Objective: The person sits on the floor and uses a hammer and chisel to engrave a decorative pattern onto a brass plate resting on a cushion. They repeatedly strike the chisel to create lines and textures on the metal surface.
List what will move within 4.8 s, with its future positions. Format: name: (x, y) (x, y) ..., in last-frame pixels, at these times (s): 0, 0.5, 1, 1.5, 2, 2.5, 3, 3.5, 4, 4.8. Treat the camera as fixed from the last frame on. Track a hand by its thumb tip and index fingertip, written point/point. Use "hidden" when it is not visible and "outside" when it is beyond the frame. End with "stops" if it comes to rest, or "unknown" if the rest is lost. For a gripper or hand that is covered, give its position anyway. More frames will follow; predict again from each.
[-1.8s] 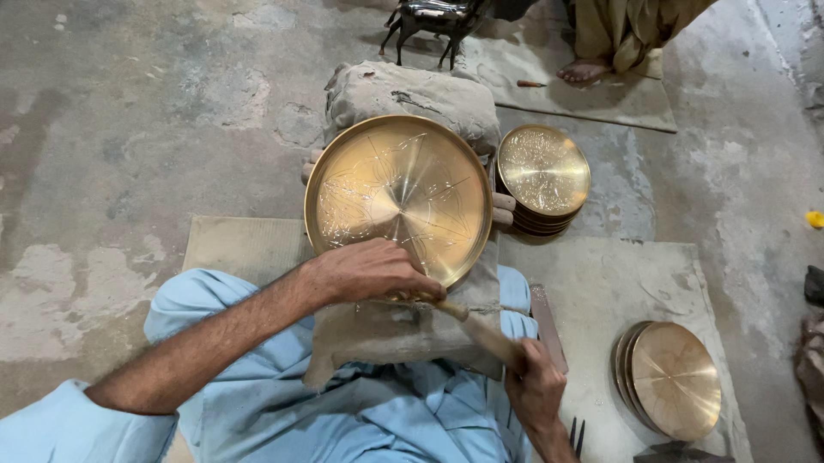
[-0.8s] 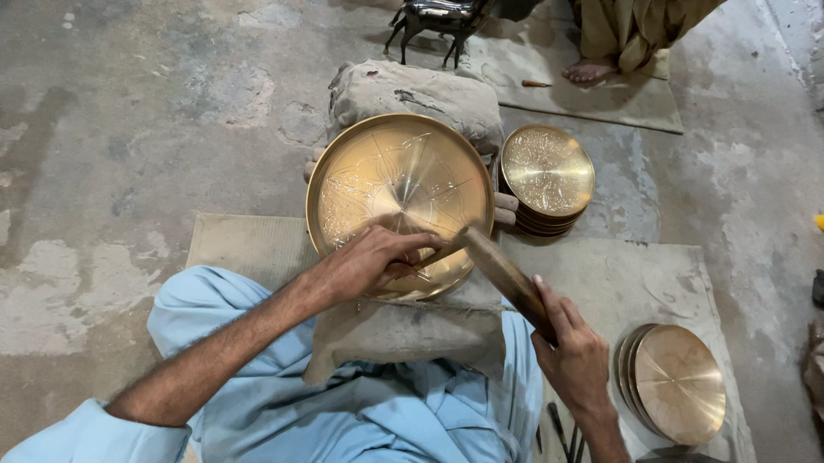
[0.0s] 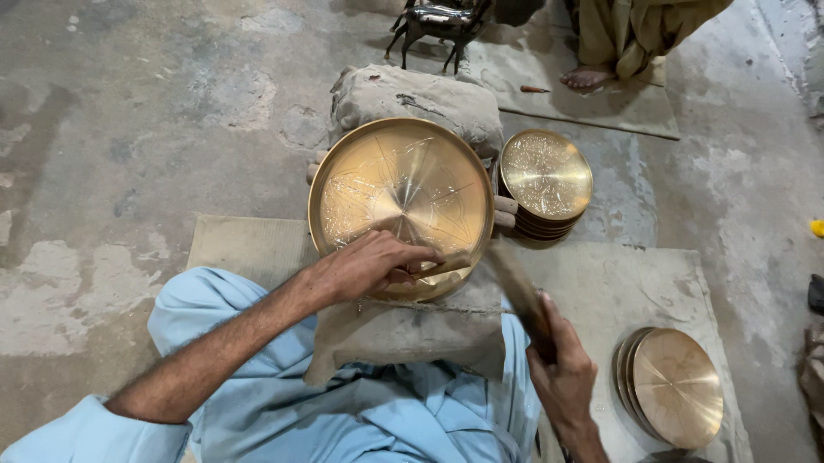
wooden mallet stick: (524, 301) (538, 304) (541, 329) (534, 285) (522, 262) (518, 220) (496, 191) (497, 190) (464, 166) (467, 163)
small engraving chisel: (443, 266) (438, 269) (439, 275) (424, 247) (424, 243) (397, 228) (371, 231) (362, 236) (357, 236) (371, 232)
left hand: (413, 276)/(441, 257) (414, 273)/(441, 254) (413, 278)/(446, 259) (402, 268)/(425, 238) (402, 267)/(420, 232) (392, 258)/(393, 214) (382, 258)/(366, 224) (382, 262)/(353, 227) (378, 258)/(347, 229) (388, 257)/(366, 223)
right hand: (536, 347)/(551, 298) (532, 345)/(558, 296) (524, 349)/(550, 309) (532, 328)/(553, 279) (544, 298)/(531, 243) (543, 245)/(513, 199) (500, 211)/(455, 172) (504, 215)/(449, 172) (493, 187)/(437, 138) (496, 202)/(467, 134)

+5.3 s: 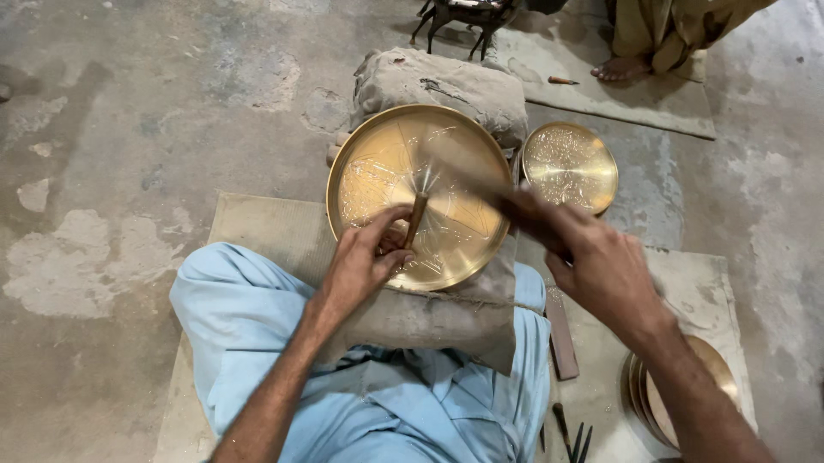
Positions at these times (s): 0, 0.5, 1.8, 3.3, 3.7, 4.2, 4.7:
wooden mallet stick: (521, 213) (537, 267) (507, 344) (504, 320) (494, 324) (489, 333) (502, 338)
small engraving chisel: (415, 223) (447, 246) (445, 276) (435, 257) (435, 253) (431, 266) (435, 256)
left hand: (415, 254)/(414, 207) (415, 266)/(450, 234) (411, 276)/(446, 261) (407, 258)/(435, 243) (401, 262)/(428, 245) (400, 267)/(424, 257) (403, 262)/(433, 243)
right hand: (551, 255)/(535, 192) (550, 322)/(562, 263) (486, 393)/(524, 356) (496, 386)/(515, 337) (490, 390)/(502, 342) (477, 399)/(491, 354) (488, 399)/(509, 349)

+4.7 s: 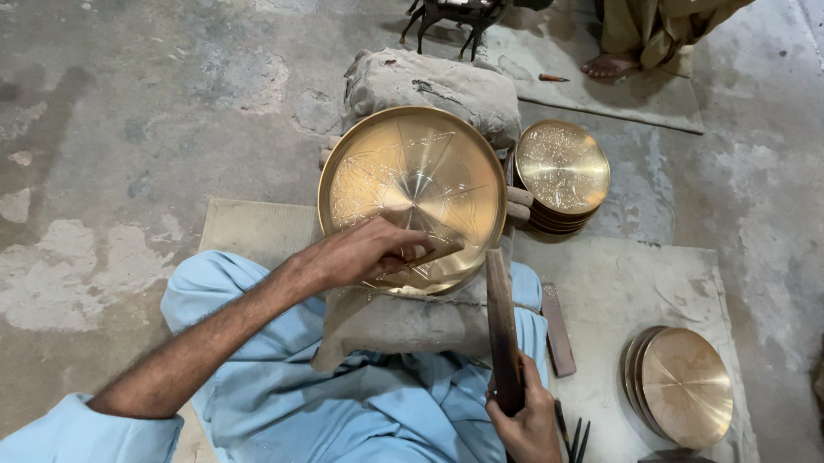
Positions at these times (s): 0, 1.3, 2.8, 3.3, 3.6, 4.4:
wooden mallet stick: (503, 334) (490, 344) (526, 169) (541, 215) (568, 228) (511, 200)
small engraving chisel: (434, 255) (438, 272) (320, 234) (306, 201) (366, 209) (395, 215)
left hand: (401, 262)/(431, 242) (404, 276)/(434, 257) (332, 267)/(318, 229) (332, 234)/(308, 196) (378, 239)/(360, 194) (391, 245)/(394, 206)
right hand: (491, 395)/(510, 346) (481, 412)/(494, 368) (492, 210)/(513, 186) (506, 250)/(529, 218) (491, 275)/(512, 234) (527, 253)/(539, 198)

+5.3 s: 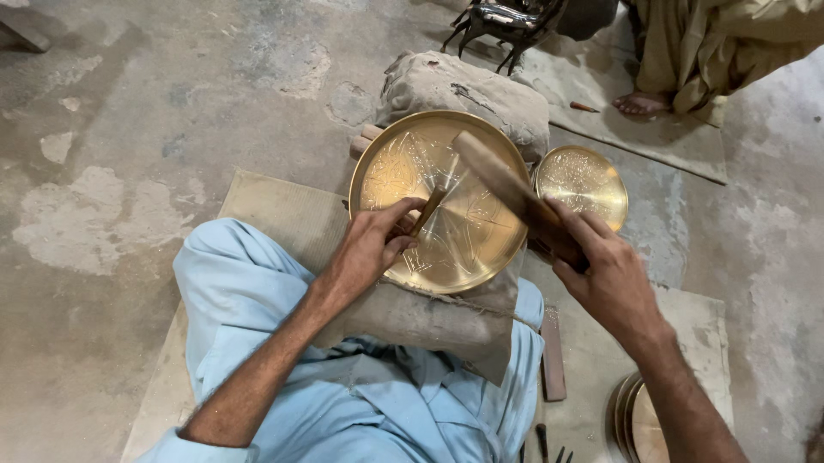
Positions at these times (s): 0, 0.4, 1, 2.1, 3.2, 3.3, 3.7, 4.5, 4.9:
wooden mallet stick: (530, 208) (538, 210) (532, 206) (502, 171) (546, 224) (551, 239) (554, 230) (551, 218) (553, 218)
small engraving chisel: (426, 213) (417, 213) (402, 214) (389, 217) (427, 218) (431, 219) (430, 219) (416, 219) (410, 213)
left hand: (415, 240)/(428, 203) (409, 239)/(418, 201) (402, 240)/(397, 203) (400, 246)/(382, 212) (415, 245)/(428, 205) (413, 247)/(429, 205) (412, 243)/(430, 204) (407, 244)/(413, 204) (405, 240)/(406, 201)
right hand: (553, 267)/(547, 205) (546, 251)/(541, 186) (533, 235)/(510, 175) (521, 204)/(492, 159) (565, 255)/(545, 194) (567, 265)/(542, 205) (567, 260)/(558, 200) (564, 246)/(542, 186) (552, 237)/(528, 178)

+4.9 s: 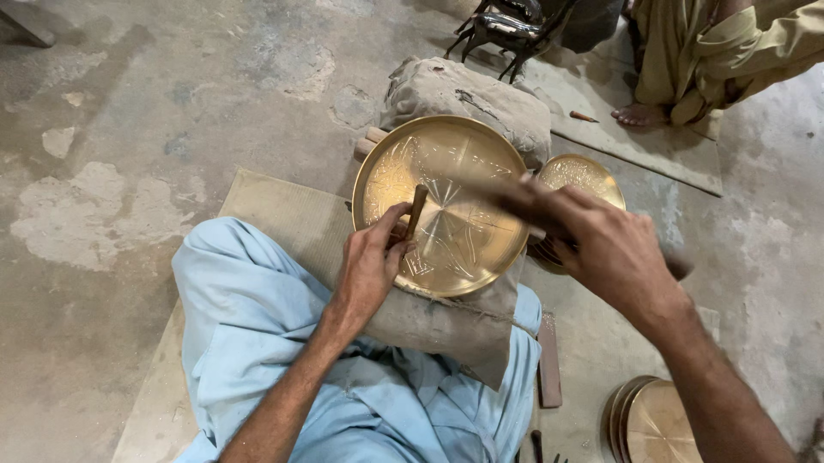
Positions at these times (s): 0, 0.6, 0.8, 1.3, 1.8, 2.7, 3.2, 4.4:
wooden mallet stick: (556, 221) (551, 218) (535, 229) (529, 292) (531, 287) (559, 227) (534, 246) (537, 268)
small engraving chisel: (415, 213) (419, 216) (451, 232) (458, 252) (453, 238) (423, 210) (446, 226) (384, 223)
left hand: (409, 240)/(411, 201) (416, 241)/(421, 204) (425, 256)/(453, 220) (426, 257)/(459, 240) (426, 255)/(454, 232) (423, 238)/(424, 200) (428, 250)/(449, 212) (405, 245)/(376, 218)
right hand: (555, 240)/(532, 182) (555, 247)/(538, 186) (555, 280)/(559, 214) (536, 333)/(560, 289) (544, 319)/(561, 270) (556, 251)/(551, 192) (550, 286)/(560, 226) (546, 290)/(537, 242)

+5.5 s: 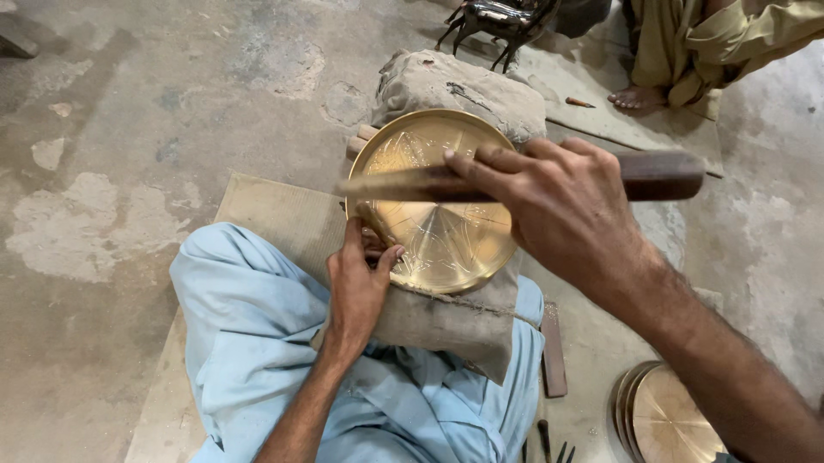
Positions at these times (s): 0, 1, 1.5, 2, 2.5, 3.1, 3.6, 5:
wooden mallet stick: (521, 180) (538, 190) (520, 182) (500, 175) (550, 198) (479, 185) (468, 196) (503, 237)
small engraving chisel: (377, 228) (397, 219) (389, 223) (383, 228) (377, 226) (372, 238) (368, 250) (370, 277)
left hand: (401, 247)/(374, 219) (406, 246)/(392, 210) (407, 250)/(389, 218) (405, 252)/(377, 218) (396, 252)/(371, 219) (399, 260)/(369, 242) (399, 265)/(371, 245) (399, 274)/(380, 258)
right hand: (504, 178)/(461, 153) (542, 202)/(503, 153) (532, 201)/(492, 154) (516, 192)/(478, 151) (545, 227)/(494, 179) (492, 195)/(450, 163) (472, 206)/(421, 177) (477, 253)/(422, 228)

